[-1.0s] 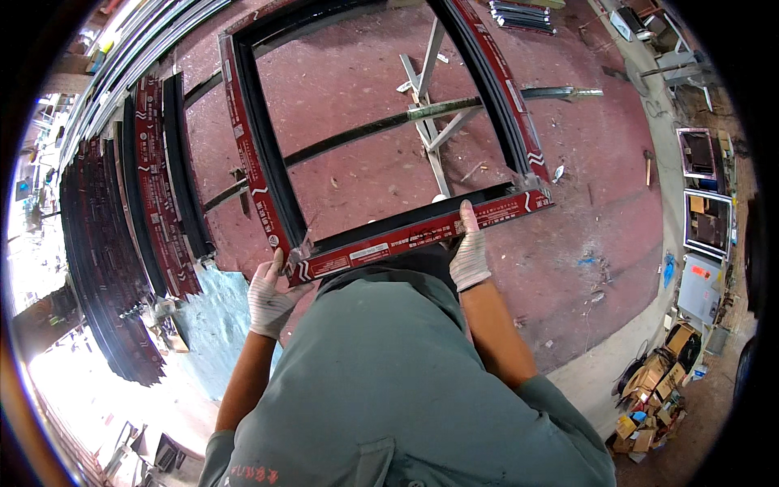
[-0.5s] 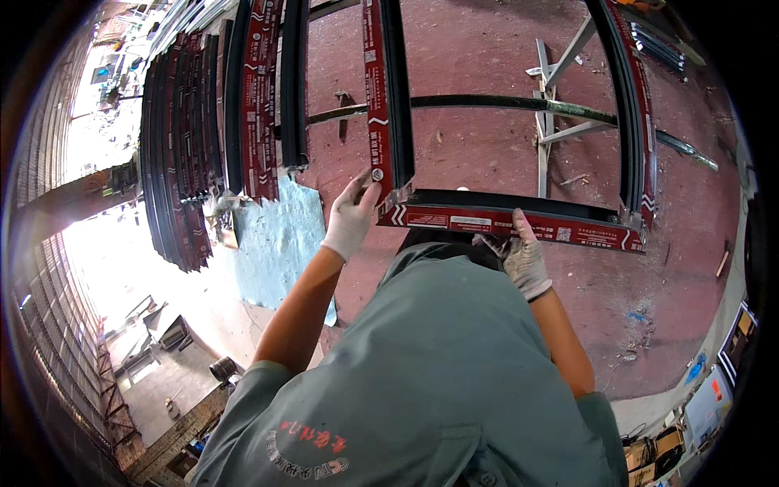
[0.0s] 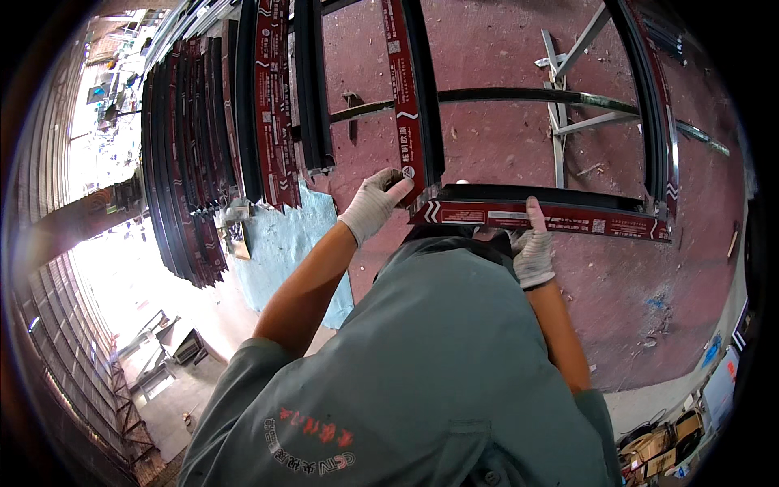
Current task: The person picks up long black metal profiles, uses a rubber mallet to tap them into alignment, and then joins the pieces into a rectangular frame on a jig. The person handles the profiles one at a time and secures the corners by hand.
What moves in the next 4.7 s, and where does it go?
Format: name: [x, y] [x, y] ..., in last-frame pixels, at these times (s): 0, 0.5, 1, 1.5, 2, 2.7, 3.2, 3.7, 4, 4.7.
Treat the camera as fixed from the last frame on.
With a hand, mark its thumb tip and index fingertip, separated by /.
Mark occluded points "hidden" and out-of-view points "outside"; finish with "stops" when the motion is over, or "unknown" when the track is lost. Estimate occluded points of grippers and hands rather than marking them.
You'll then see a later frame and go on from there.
left hand: [410, 182]/[411, 183] [408, 180]/[414, 182] [406, 177]/[414, 179] [405, 177]/[417, 174] [410, 189]/[418, 177] [411, 200]/[415, 183] [409, 154]/[411, 156] [411, 167]/[407, 169] [412, 198]/[411, 188] [401, 200]/[398, 198]
right hand: [533, 200]/[522, 199] [510, 204]/[506, 200] [500, 200]/[496, 198] [471, 201]/[466, 195] [470, 201]/[462, 196] [466, 197]/[461, 194] [438, 202]/[424, 198] [434, 205]/[422, 200] [435, 203]/[416, 205] [433, 211]/[422, 201]

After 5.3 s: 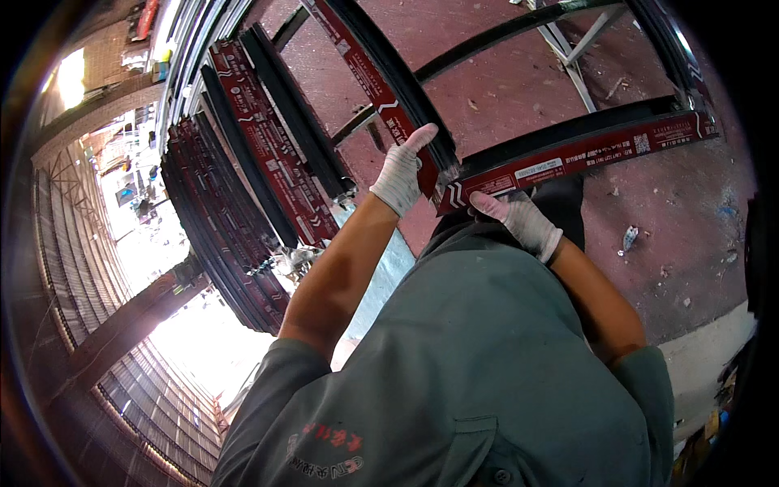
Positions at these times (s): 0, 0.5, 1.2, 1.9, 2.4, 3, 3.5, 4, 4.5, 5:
black metal profile with red film: [578, 149] [606, 143] [608, 139] [606, 130] [597, 116] [625, 109] [658, 89] stops
black metal profile with red film: [380, 85] [412, 76] [418, 83] [399, 75] [374, 58] [357, 46] stops
left hand: [432, 126]/[438, 132] [475, 125]/[474, 131] [483, 128]/[480, 133] [473, 127]/[467, 126] [453, 127]/[450, 123] [564, 48]/outside unknown
right hand: [474, 196]/[471, 196] [589, 185]/[553, 164] [603, 159]/[575, 130] [579, 145]/[548, 124] [602, 160]/[576, 148] [678, 137]/[664, 129] [698, 86]/[690, 82] [688, 84]/[682, 81] stops

